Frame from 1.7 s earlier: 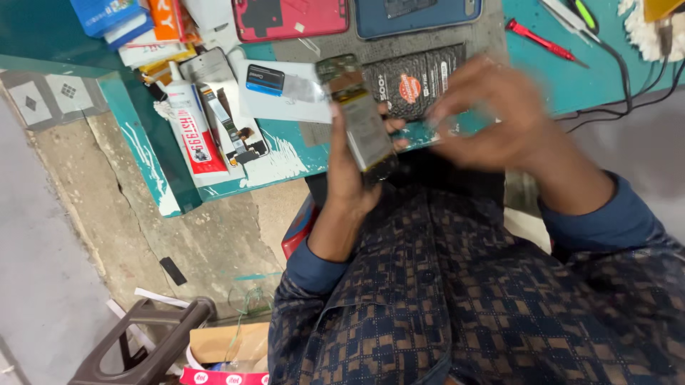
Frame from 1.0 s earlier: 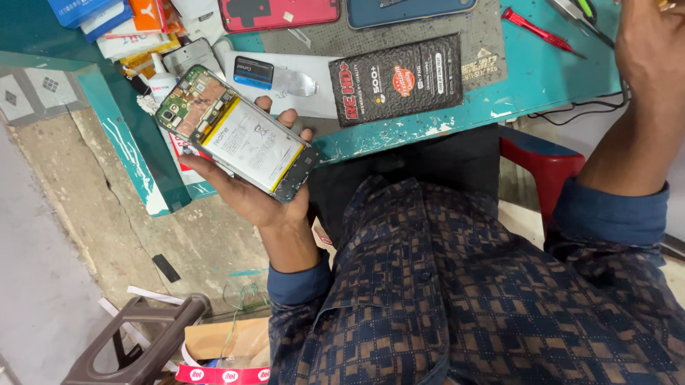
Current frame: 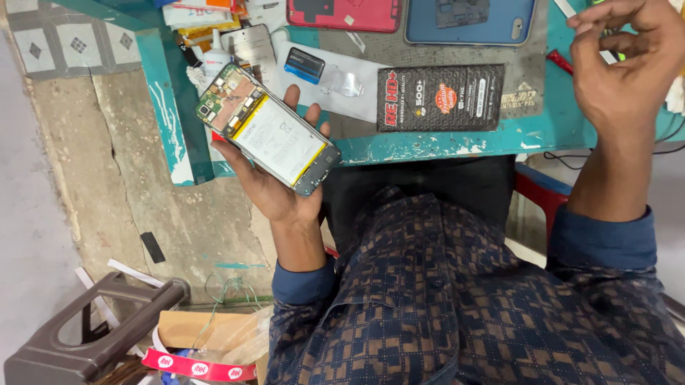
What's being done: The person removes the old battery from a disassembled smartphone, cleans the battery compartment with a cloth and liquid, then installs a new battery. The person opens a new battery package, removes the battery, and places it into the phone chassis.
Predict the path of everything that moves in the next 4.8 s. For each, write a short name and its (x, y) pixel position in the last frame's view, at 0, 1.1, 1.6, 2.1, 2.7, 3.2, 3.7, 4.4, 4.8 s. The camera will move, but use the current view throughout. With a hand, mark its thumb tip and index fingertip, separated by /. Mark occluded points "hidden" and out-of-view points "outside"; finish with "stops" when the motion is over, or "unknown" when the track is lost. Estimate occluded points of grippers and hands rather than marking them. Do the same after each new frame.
opened smartphone with exposed battery: (269, 129) (273, 133) (288, 127) (310, 101) (367, 76) (372, 78) (379, 83) (388, 82) (392, 79)
black HD+ plastic sheet with gold print: hidden hidden outside outside (567, 52) (559, 91) (527, 42) (499, 17) (480, 42)
left hand: (212, 149)/(251, 90) (218, 148)/(258, 93) (233, 135)/(274, 84) (248, 108)/(311, 56) (295, 97)/(381, 42) (314, 111)/(381, 42) (369, 115)/(353, 83) (351, 90)/(395, 54) (352, 85)/(398, 56)

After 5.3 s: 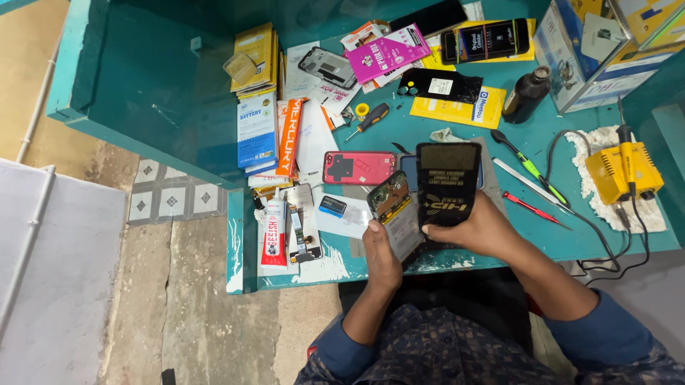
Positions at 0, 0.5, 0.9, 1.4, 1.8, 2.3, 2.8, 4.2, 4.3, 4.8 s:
opened smartphone with exposed battery: (397, 217) (387, 217) (372, 212) (389, 216) (391, 216) (393, 220) (394, 219) (391, 230) (387, 236) (354, 245)
black HD+ plastic sheet with gold print: (447, 185) (454, 178) (500, 166) (507, 186) (503, 201) hidden hidden (462, 188) (464, 190) (413, 129)
left hand: (371, 222)/(397, 207) (350, 211)/(396, 194) (328, 207)/(384, 185) (336, 216)/(393, 187) (340, 217)/(387, 185) (349, 223)/(383, 188) (352, 219)/(388, 185) (348, 216)/(394, 200) (341, 219)/(391, 204) (312, 238)/(354, 217)
right hand: (427, 232)/(426, 210) (426, 228)/(421, 195) (459, 212)/(460, 189) (442, 210)/(460, 197) (433, 213)/(454, 199) (427, 220)/(436, 219) (423, 217)/(430, 212) (422, 227)/(421, 207) (432, 219)/(436, 193) (404, 159)/(425, 128)

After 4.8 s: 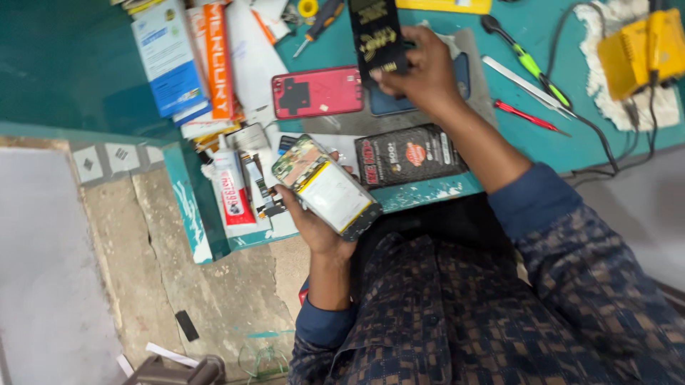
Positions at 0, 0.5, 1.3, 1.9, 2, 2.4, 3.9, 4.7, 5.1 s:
opened smartphone with exposed battery: (326, 187) (320, 183) (336, 175) (370, 162) (374, 160) (371, 158) (380, 165) (361, 163) (364, 164)
black HD+ plastic sheet with gold print: (377, 30) (385, 19) (385, 19) (385, 19) (385, 19) (385, 19) (385, 19) hidden hidden
left hand: (276, 188)/(321, 155) (267, 184)/(325, 151) (280, 178)/(346, 147) (337, 144)/(386, 131) (344, 143)/(390, 133) (343, 141)/(387, 130) (360, 147)/(395, 142) (312, 151)/(381, 123) (328, 157)/(384, 130)
right hand: (371, 71)/(392, 24) (556, 43)/(565, 37) (472, 150)/(476, 146) (412, 207)/(396, 200) (412, 204)/(404, 201) (406, 207)/(394, 206) (413, 217)/(410, 216) (413, 194)/(415, 173) (418, 194)/(426, 198)

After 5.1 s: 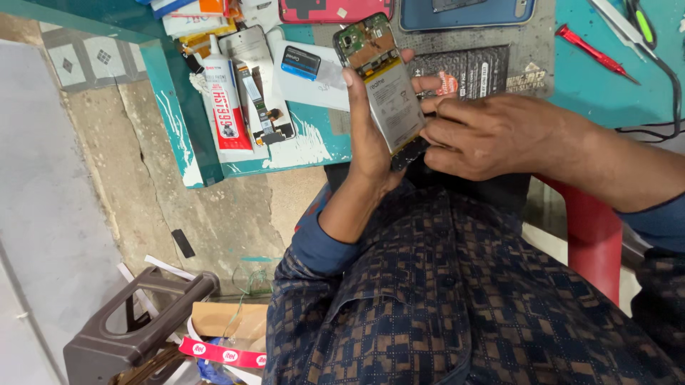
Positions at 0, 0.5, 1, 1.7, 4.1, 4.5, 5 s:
opened smartphone with exposed battery: (383, 92) (375, 94) (386, 96) (379, 104) (327, 129) (348, 90) (362, 89)
left hand: (341, 78)/(411, 53) (318, 83)/(400, 48) (321, 83)/(415, 55) (312, 99)/(402, 61) (264, 134)/(336, 83) (277, 98)/(371, 46) (289, 100)/(384, 42)
right hand: (441, 135)/(450, 142) (446, 142)/(448, 135) (513, 108)/(538, 91) (496, 113)/(474, 111) outside (483, 27)/outside (495, 66)/(514, 42)

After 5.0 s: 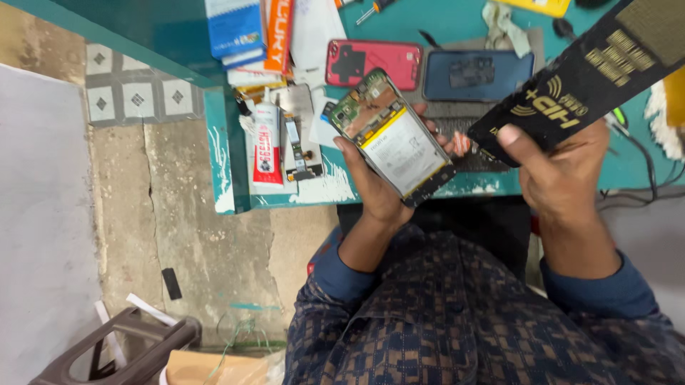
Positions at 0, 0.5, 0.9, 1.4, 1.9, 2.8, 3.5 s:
opened smartphone with exposed battery: (393, 139) (400, 143) (404, 143) (409, 146) (418, 151) stops
black HD+ plastic sheet with gold print: (578, 81) (568, 126) (564, 145) (545, 168) (478, 132) (498, 111) (488, 112)
left hand: (331, 142)/(412, 105) (339, 152)/(400, 110) (344, 150)/(405, 110) (352, 157)/(410, 113) (386, 178)/(405, 139) (373, 157)/(416, 133) (372, 135)/(426, 122)
right hand: (506, 129)/(520, 112) (478, 145)/(485, 140) (481, 148)/(494, 134) (477, 157)/(482, 141) (464, 160)/(468, 143) (471, 164)/(467, 140) (467, 163)/(464, 145)

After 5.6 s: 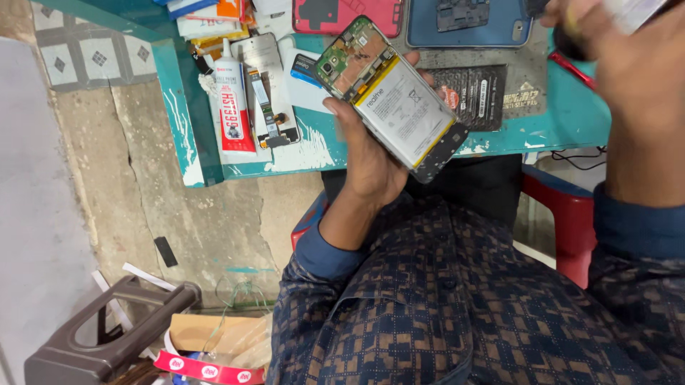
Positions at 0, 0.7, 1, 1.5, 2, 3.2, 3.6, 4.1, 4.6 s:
opened smartphone with exposed battery: (391, 99) (391, 106) (393, 105) (393, 105) (393, 106) (415, 118) (419, 118) (415, 115) (415, 112)
dark brown bottle: (610, 19) (549, 72) (545, 84) (540, 86) (555, 74) (559, 45) (554, 44) (553, 52) (560, 52)
left hand: (323, 102)/(410, 64) (322, 104)/(414, 68) (325, 104)/(417, 71) (326, 104)/(421, 71) (324, 103)/(419, 72) (344, 146)/(453, 93) (349, 146)/(453, 97) (342, 136)/(443, 84) (346, 137)/(445, 80)
right hand: (539, 55)/outside (527, 109)/(507, 107) (533, 120)/(500, 121) (524, 121)/(497, 124) (528, 129)/(508, 118) (612, 78)/(573, 41) (603, 77)/(564, 45) (569, 70)/(533, 55) (574, 73)/(539, 52)

